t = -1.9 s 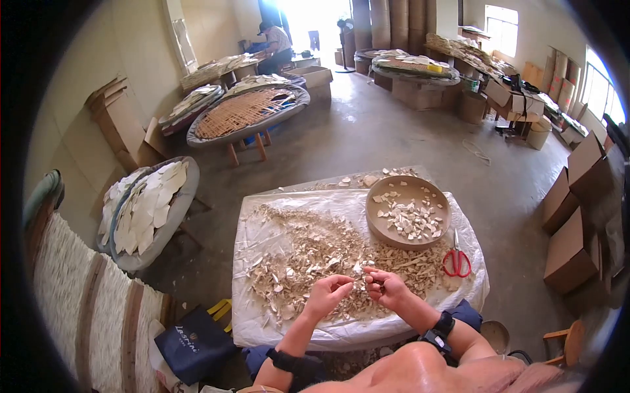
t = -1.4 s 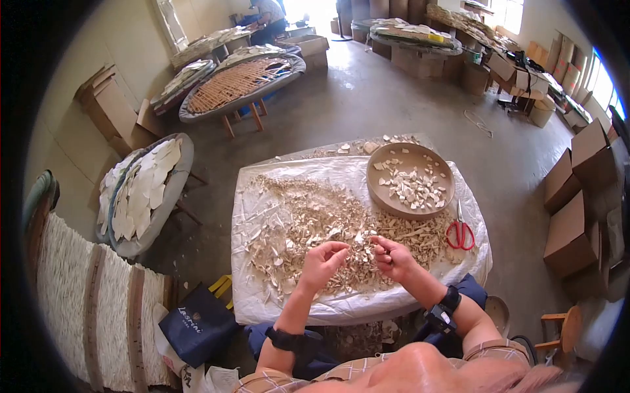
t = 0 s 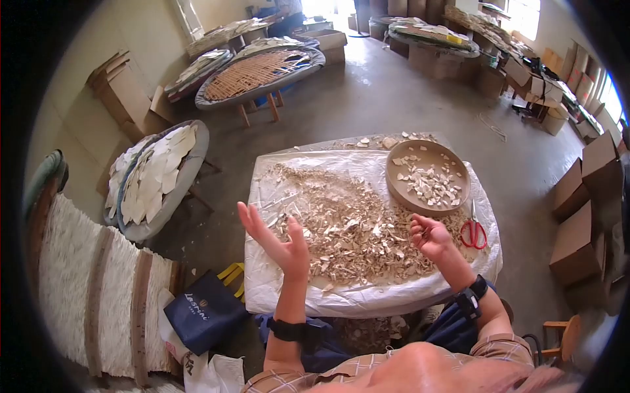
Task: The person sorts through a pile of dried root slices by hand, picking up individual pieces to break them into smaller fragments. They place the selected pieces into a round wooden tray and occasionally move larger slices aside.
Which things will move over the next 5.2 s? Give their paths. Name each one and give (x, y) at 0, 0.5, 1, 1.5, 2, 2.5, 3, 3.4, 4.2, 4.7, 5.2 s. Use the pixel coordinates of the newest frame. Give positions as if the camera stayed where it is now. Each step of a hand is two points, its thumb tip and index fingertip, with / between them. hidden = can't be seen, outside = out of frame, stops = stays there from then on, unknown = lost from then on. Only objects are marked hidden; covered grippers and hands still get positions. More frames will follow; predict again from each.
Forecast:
handful of dark root scraps: (424, 234) (436, 220) (448, 223) (450, 226) (518, 295) (489, 332) (489, 332) hidden hidden hidden hidden
left hand: (297, 222)/(262, 205) (339, 228)/(334, 203) (347, 229)/(348, 213) (334, 228)/(334, 213) (328, 236)/(329, 222) (330, 235)/(330, 223) (331, 234)/(331, 222) (319, 229)/(322, 220) (329, 222)/(332, 215) stops
right hand: (419, 216)/(414, 216) (444, 203)/(433, 202) (445, 204)/(437, 203) (448, 204)/(444, 202) (525, 286)/(522, 283) (514, 333)/(508, 332) (559, 297)/(552, 296) (469, 205)/(459, 199) (379, 239)/(380, 240) (371, 241)/(374, 241) (373, 237)/(370, 237)

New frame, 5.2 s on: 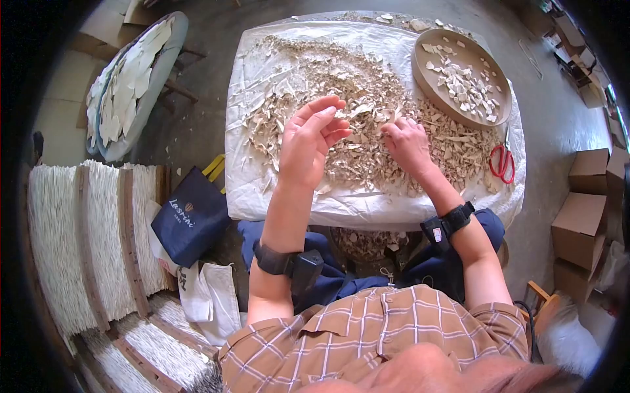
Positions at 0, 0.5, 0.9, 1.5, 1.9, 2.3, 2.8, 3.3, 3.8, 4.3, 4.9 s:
left hand: (328, 111)/(334, 99) (320, 109)/(327, 98) (314, 109)/(320, 96) (309, 109)/(316, 98) (314, 107)/(320, 94) (311, 107)/(318, 96) (312, 108)/(319, 97) (314, 108)/(321, 97) (314, 108)/(320, 96) (311, 110)/(317, 100) (319, 110)/(327, 99)
right hand: (390, 134)/(387, 133) (392, 148)/(388, 140) (388, 152)/(387, 149) (411, 133)/(412, 130) (402, 165)/(401, 164) (395, 181)/(397, 180) (402, 162)/(406, 163) (413, 167)/(409, 166) (411, 166)/(409, 167) (422, 148)/(418, 148) (406, 167)/(407, 165)

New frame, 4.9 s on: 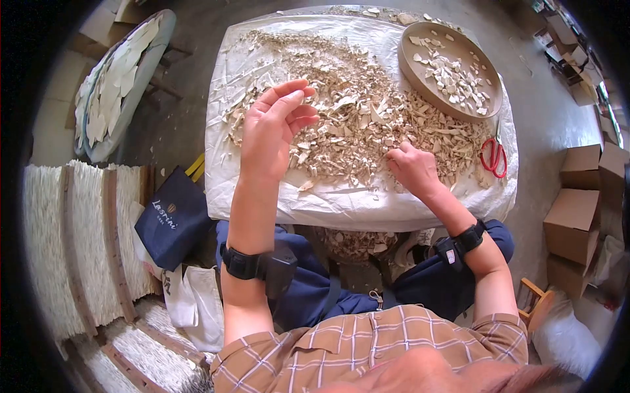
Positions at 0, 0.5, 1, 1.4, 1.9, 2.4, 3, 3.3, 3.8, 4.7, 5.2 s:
round wooden tray: (451, 71) (451, 71) (451, 71) (451, 71) (451, 71) (451, 71) (451, 71) (451, 71) (451, 71) (455, 69) (452, 55)
left hand: (295, 94)/(304, 84) (301, 93)/(310, 83) (303, 91)/(311, 82) (304, 92)/(312, 83) (303, 92)/(312, 81) (297, 92)/(305, 81) (301, 92)/(309, 81) (296, 92)/(303, 81) (288, 91)/(295, 80) (269, 100)/(275, 88) (272, 97)/(278, 85)
right hand: (393, 160)/(394, 159) (394, 155)/(397, 158) (407, 147)/(399, 146) (406, 150)/(404, 147) (407, 147)/(408, 146) (408, 149)/(409, 148) (409, 146)/(412, 149) (408, 140)/(409, 143) (409, 146)/(410, 142) (477, 115)/(476, 125) (471, 104)/(467, 108)

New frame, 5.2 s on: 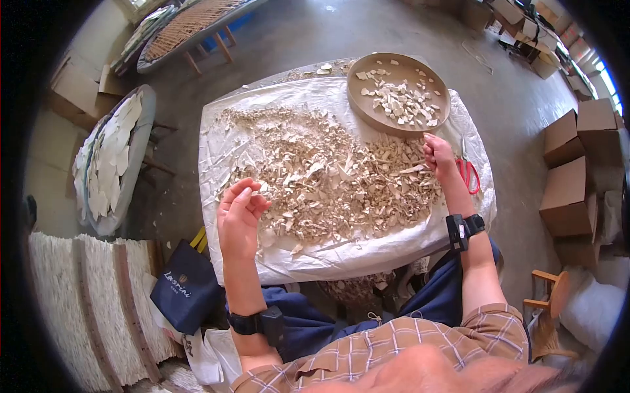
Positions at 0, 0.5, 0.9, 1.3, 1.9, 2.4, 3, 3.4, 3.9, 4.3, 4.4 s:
small dried root piece: hidden hidden hidden (410, 144) (349, 182) (346, 186) (332, 180) (335, 184) (340, 182) (338, 178) (340, 176)
left hand: (246, 191)/(249, 180) (257, 182)/(261, 170) (259, 184)/(262, 173) (272, 178)/(276, 168) (341, 189)/(338, 181) (339, 190)/(346, 189) (326, 181)/(331, 171) (334, 189)/(335, 183) (329, 185)/(333, 179) (330, 179)/(331, 170) (333, 179)/(337, 175)
right hand: (426, 136)/(423, 141) (416, 143)/(415, 141) (414, 145)/(414, 140) (411, 146)/(411, 143) (356, 179)/(356, 180) (353, 181)/(351, 187) (357, 179)/(349, 177) (342, 184)/(341, 186) (347, 178)/(344, 181) stops

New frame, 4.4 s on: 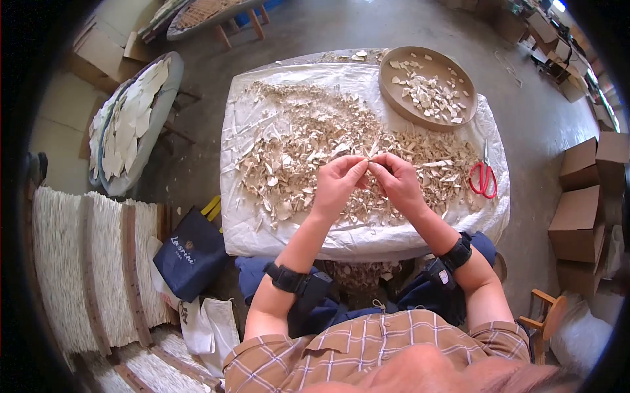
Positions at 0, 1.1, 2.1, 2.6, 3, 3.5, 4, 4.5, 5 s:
small dried root piece: (368, 161) (368, 165) (379, 158) (368, 164) (372, 166) (368, 162) (356, 169) (366, 167) (375, 168)
right hand: (373, 164)/(371, 167) (375, 166)/(373, 162) (384, 156)/(382, 156) (376, 165)/(375, 166) (381, 158)/(378, 163) (373, 164)/(372, 167) (389, 159)/(386, 159) (370, 171)/(368, 172) (378, 171)/(374, 175)

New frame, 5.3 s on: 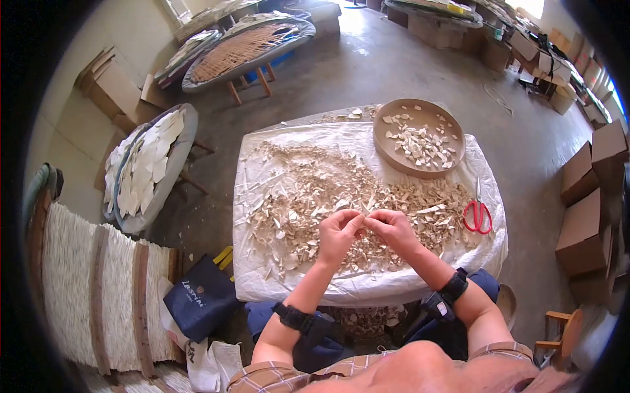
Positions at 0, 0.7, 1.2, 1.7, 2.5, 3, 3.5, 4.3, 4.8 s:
small dried root piece: (364, 217) (361, 218) (364, 226) (366, 227) (366, 220) (365, 219) (366, 219) (361, 224) (363, 245)
left hand: (360, 215)/(361, 215) (356, 220)/(359, 219) (359, 226)/(362, 225) (362, 225)/(365, 224) (360, 220)/(363, 221) (361, 222)/(362, 224) (365, 223)/(367, 224) (358, 227)/(359, 225) (361, 248)/(358, 241)
right hand: (368, 217)/(365, 223) (367, 217)/(368, 229) (366, 226)/(365, 233) (370, 227)/(369, 232) (370, 223)/(371, 231) (370, 218)/(368, 224) (370, 219)/(366, 228) (367, 222)/(365, 233) (366, 246)/(366, 248)

